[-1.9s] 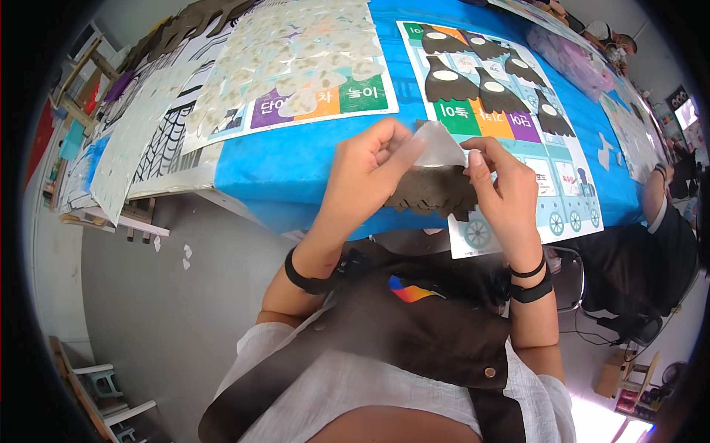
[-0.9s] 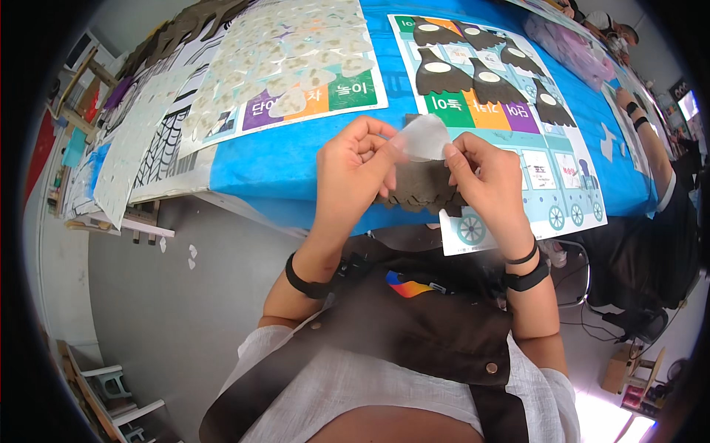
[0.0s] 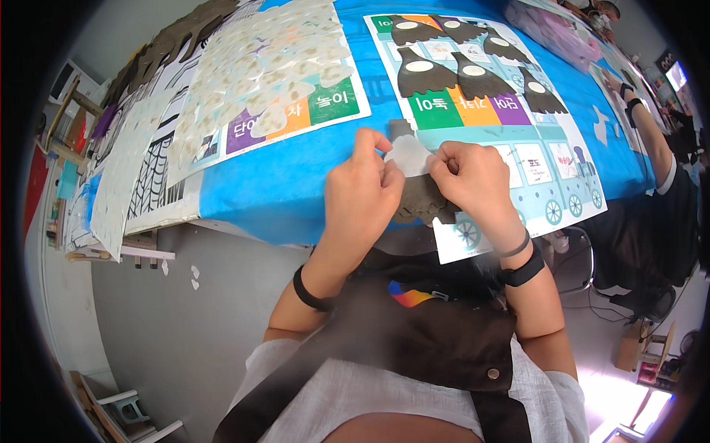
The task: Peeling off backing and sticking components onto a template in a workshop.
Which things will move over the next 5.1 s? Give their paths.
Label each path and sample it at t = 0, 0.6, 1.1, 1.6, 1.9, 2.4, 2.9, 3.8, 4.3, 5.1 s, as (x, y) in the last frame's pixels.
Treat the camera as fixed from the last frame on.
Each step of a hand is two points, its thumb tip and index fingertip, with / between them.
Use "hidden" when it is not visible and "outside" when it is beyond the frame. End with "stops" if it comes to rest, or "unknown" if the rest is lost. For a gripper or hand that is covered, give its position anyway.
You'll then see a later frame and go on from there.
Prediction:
brown foot-shaped fabric piece with white oval: (479, 79) (479, 79) (479, 79) (479, 79) (479, 79) (479, 79) (479, 79) (486, 79) (453, 94) (443, 132)
left hand: (389, 168)/(382, 151) (381, 166)/(379, 153) (411, 178)/(420, 151) (408, 170)/(368, 111) (414, 195)/(394, 136) (409, 195)/(409, 156) (373, 196)/(380, 172) (191, 160)/(182, 155) (192, 162)/(192, 159) (187, 163)/(187, 159)
right hand: (436, 160)/(439, 168) (433, 162)/(440, 170) (433, 165)/(438, 171) (434, 167)/(443, 178) (447, 171)/(454, 168) (436, 202)/(436, 160) (467, 191)/(459, 165) (512, 91)/(521, 91) (504, 104)/(502, 97) (491, 143)/(480, 146)

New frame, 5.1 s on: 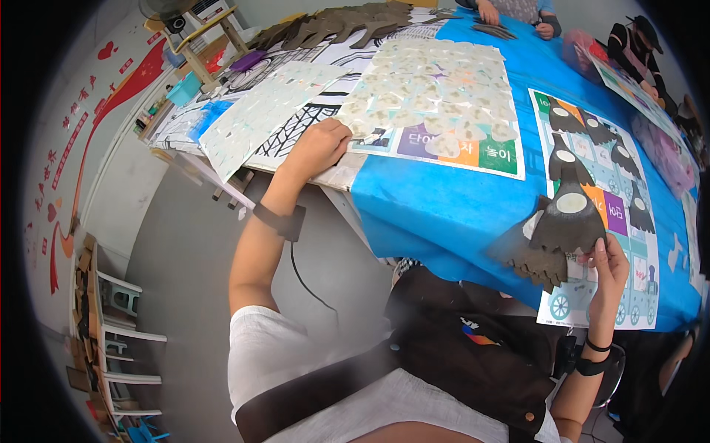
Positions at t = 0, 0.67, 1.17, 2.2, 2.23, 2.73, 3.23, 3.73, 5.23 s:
brown foot-shaped fabric piece with white oval: (569, 217) (544, 243) stops
white translucent adhesive patch: hidden hidden (346, 135) (527, 254) (530, 252) (540, 237) (546, 231) (545, 230) (550, 225)
left hand: (348, 139)/(349, 135) (346, 138)/(351, 132) (345, 128)/(344, 126) (528, 232)/(524, 230) (529, 230)/(525, 228) (520, 228)/(515, 227) (521, 234)/(521, 234) (523, 233)/(521, 232) (531, 228)/(524, 226)
right hand: (598, 239)/(589, 239) (566, 272)/(571, 284) (567, 276)/(576, 287) (539, 261)/(543, 258) (540, 260)/(544, 257) (544, 258)/(545, 263) (561, 248)/(561, 252) (563, 241)/(559, 247) (565, 241)/(561, 249)

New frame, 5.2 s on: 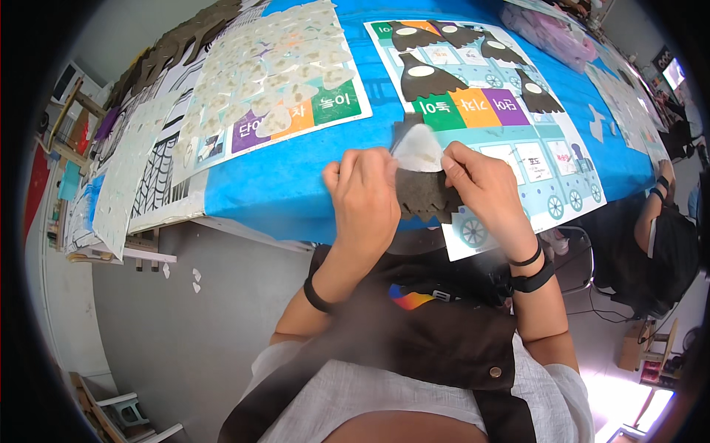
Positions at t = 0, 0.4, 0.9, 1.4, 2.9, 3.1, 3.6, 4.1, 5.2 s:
left hand: (397, 163)/(388, 164) (393, 163)/(385, 166) (388, 166)/(381, 169) (388, 167)/(381, 169) (398, 172)/(390, 125) (396, 174)/(381, 124) (405, 181)/(382, 128) (401, 189)/(404, 150) (202, 172)/(192, 160)
right hand: (447, 160)/(449, 169) (449, 154)/(448, 167) (444, 160)/(442, 169) (440, 162)/(441, 170) (413, 199)/(409, 152) (407, 206)/(406, 154) (421, 220)/(411, 176) (433, 221)/(422, 185) (570, 104)/(574, 105)

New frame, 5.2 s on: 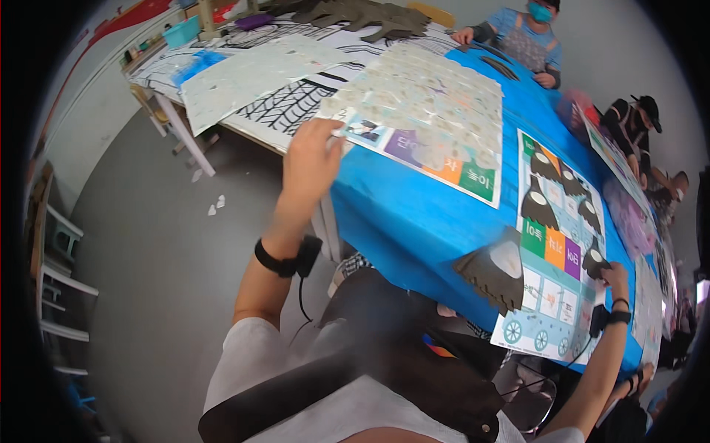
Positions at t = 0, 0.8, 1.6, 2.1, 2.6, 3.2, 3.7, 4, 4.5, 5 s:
brown foot-shaped fabric piece with white oval: (595, 262) (507, 272) (527, 272) stops
white translucent adhesive patch: (336, 121) (334, 100) (519, 302) (522, 278) (530, 274) (524, 275) (509, 285) (506, 286) (515, 259) (511, 256)
left hand: (354, 141)/(354, 125) (329, 87)/(326, 88) (521, 270)/(519, 275) (508, 300)/(502, 267) (503, 277)/(499, 269) (501, 272)/(499, 265) (489, 267)/(491, 259) (489, 269)/(491, 252) (499, 262)/(498, 240) (493, 254)/(498, 229)
right hand: (616, 283)/(618, 285) (536, 291)/(544, 274) (527, 287)/(534, 275) (535, 276)/(538, 274) (534, 278)/(544, 266) (532, 281)/(537, 274) (527, 288)/(530, 282) (505, 305)/(515, 295) (527, 268)/(529, 275) (522, 263)/(520, 273)

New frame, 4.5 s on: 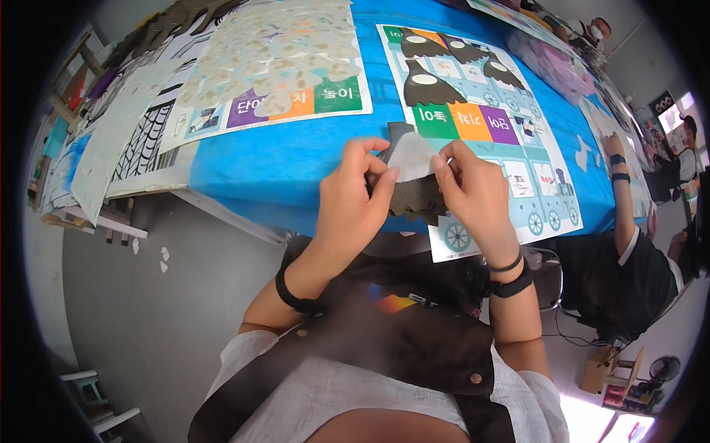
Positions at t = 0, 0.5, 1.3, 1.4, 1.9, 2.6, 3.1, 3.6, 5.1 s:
brown foot-shaped fabric piece with white oval: (428, 87) (428, 87) (428, 87) (428, 87) (428, 87) (428, 87) (428, 87) (428, 87) (405, 171)
left hand: (396, 171)/(381, 148) (390, 165)/(380, 136) (386, 169)/(382, 143) (383, 170)/(380, 143) (388, 185)/(419, 152) (392, 188)/(402, 166) (371, 199)/(390, 182) (253, 107)/(244, 105) (261, 105)/(255, 106)
right hand: (437, 161)/(445, 166) (432, 157)/(437, 168) (428, 159)/(435, 172) (428, 160)/(436, 170) (440, 177)/(453, 175) (408, 210)/(414, 165) (422, 224)/(425, 174) (465, 94)/(473, 99) (444, 175)/(459, 160)

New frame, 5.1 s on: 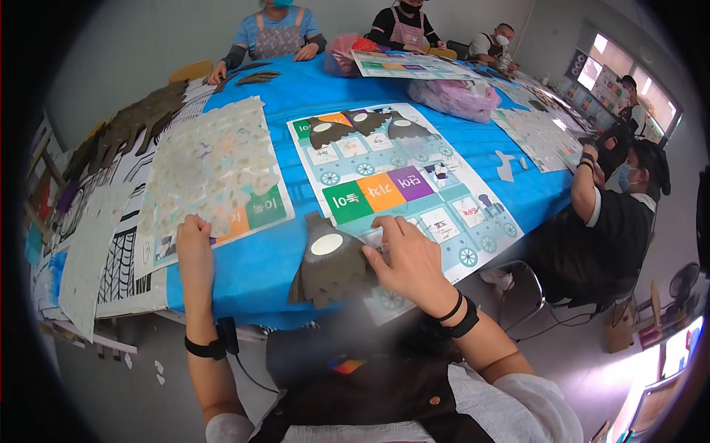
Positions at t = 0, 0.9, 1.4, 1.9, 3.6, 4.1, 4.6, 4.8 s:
white translucent adhesive patch: (220, 227) (279, 264) (334, 298) (339, 286) (330, 244) stops
left hand: (206, 227)/(202, 229) (256, 265)/(236, 257) (298, 285)/(289, 272) (296, 277)/(308, 270) (312, 253)/(307, 258) (312, 253)/(308, 258) (312, 255)/(304, 260) (312, 257)/(305, 252)
right hand: (367, 250)/(377, 232) (370, 270)/(363, 237) (349, 287)/(341, 270) (359, 275)/(357, 267) (349, 246)/(357, 252) (352, 251)/(358, 255) (363, 255)/(369, 258) (357, 263)/(354, 244)

